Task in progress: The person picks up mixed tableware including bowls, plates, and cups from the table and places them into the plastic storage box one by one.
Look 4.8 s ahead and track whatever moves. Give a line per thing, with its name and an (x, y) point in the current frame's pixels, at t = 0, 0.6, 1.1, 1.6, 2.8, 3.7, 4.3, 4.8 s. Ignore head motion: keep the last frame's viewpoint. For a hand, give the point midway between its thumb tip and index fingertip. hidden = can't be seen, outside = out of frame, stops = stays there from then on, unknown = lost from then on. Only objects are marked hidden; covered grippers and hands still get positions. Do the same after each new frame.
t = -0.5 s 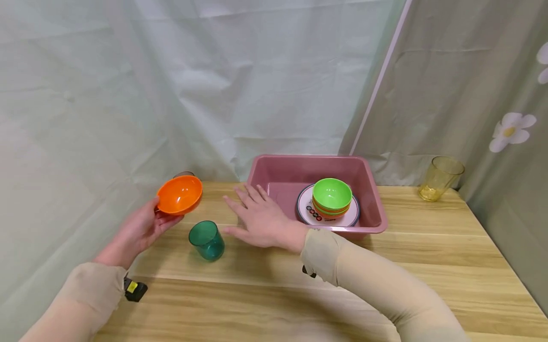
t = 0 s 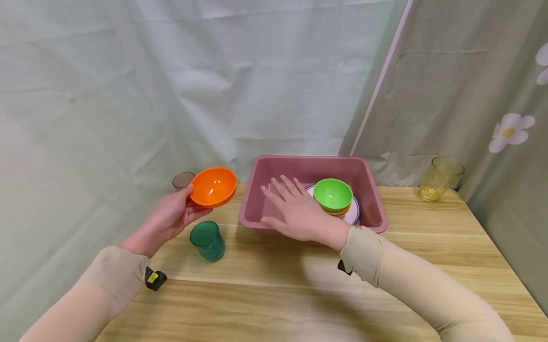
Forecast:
orange plastic bowl: (213, 187) (264, 185) (312, 189) (328, 193) (330, 196) (342, 185) (336, 187) (336, 189)
left hand: (188, 187) (239, 182) (289, 183) (304, 186) (305, 187) (308, 218) (311, 224) (316, 228)
right hand: (256, 203) (304, 207) (344, 213) (353, 203) (336, 190) (348, 182) (343, 184) (344, 185)

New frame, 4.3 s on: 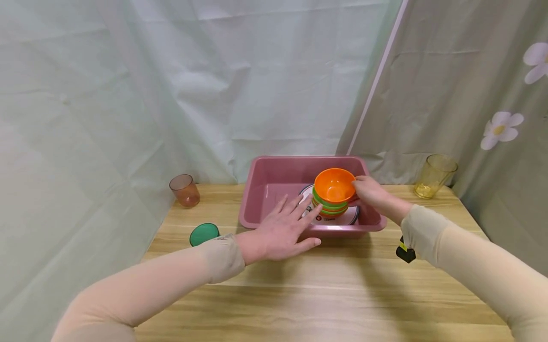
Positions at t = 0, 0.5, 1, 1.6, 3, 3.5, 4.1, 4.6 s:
right hand: (341, 183) (342, 184) (341, 186) (341, 188) (340, 207) (344, 234) (325, 238) (283, 243)

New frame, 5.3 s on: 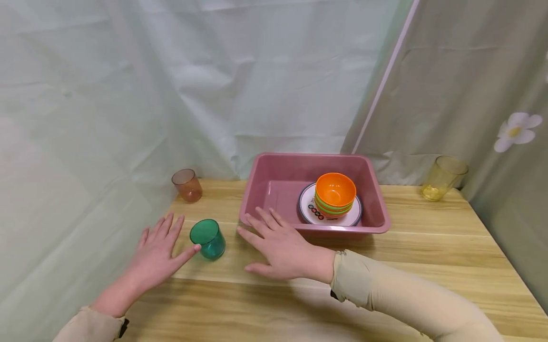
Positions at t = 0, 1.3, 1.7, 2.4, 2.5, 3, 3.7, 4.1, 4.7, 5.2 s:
teal translucent cup: (207, 238) (209, 238) (210, 237) (204, 234) (202, 232) (213, 217) (253, 201) (284, 200) (309, 199) (315, 202)
left hand: (181, 231) (201, 244) (203, 242) (196, 239) (195, 237) (207, 222) (248, 206) (276, 206) (301, 206) (309, 210)
right hand: (232, 249) (228, 251) (231, 251) (233, 246) (234, 245) (247, 229) (297, 214) (319, 212) (340, 212) (328, 199)

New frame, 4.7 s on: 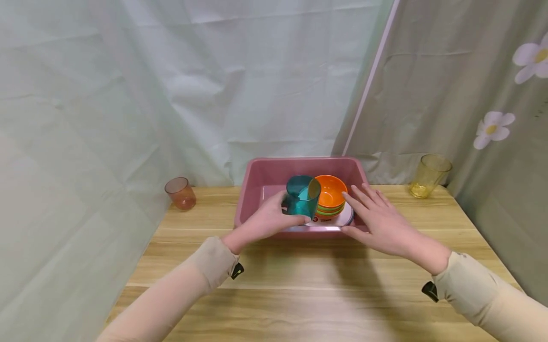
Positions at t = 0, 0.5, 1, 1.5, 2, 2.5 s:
left hand: (295, 208) (303, 211) (305, 211) (302, 211) (280, 209) unknown
right hand: (333, 211) (321, 199) (302, 202) (298, 204) (293, 190) unknown

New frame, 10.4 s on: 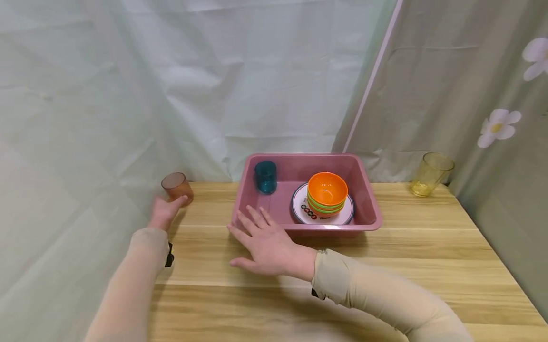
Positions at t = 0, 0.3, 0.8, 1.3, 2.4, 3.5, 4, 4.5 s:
pinkish-brown translucent cup: (177, 188) (178, 189) (178, 189) (182, 191) (196, 219) (199, 227) (199, 227) (194, 221)
left hand: (162, 196) (161, 192) (167, 188) (169, 192) (184, 220) (192, 233) (193, 233) (188, 226)

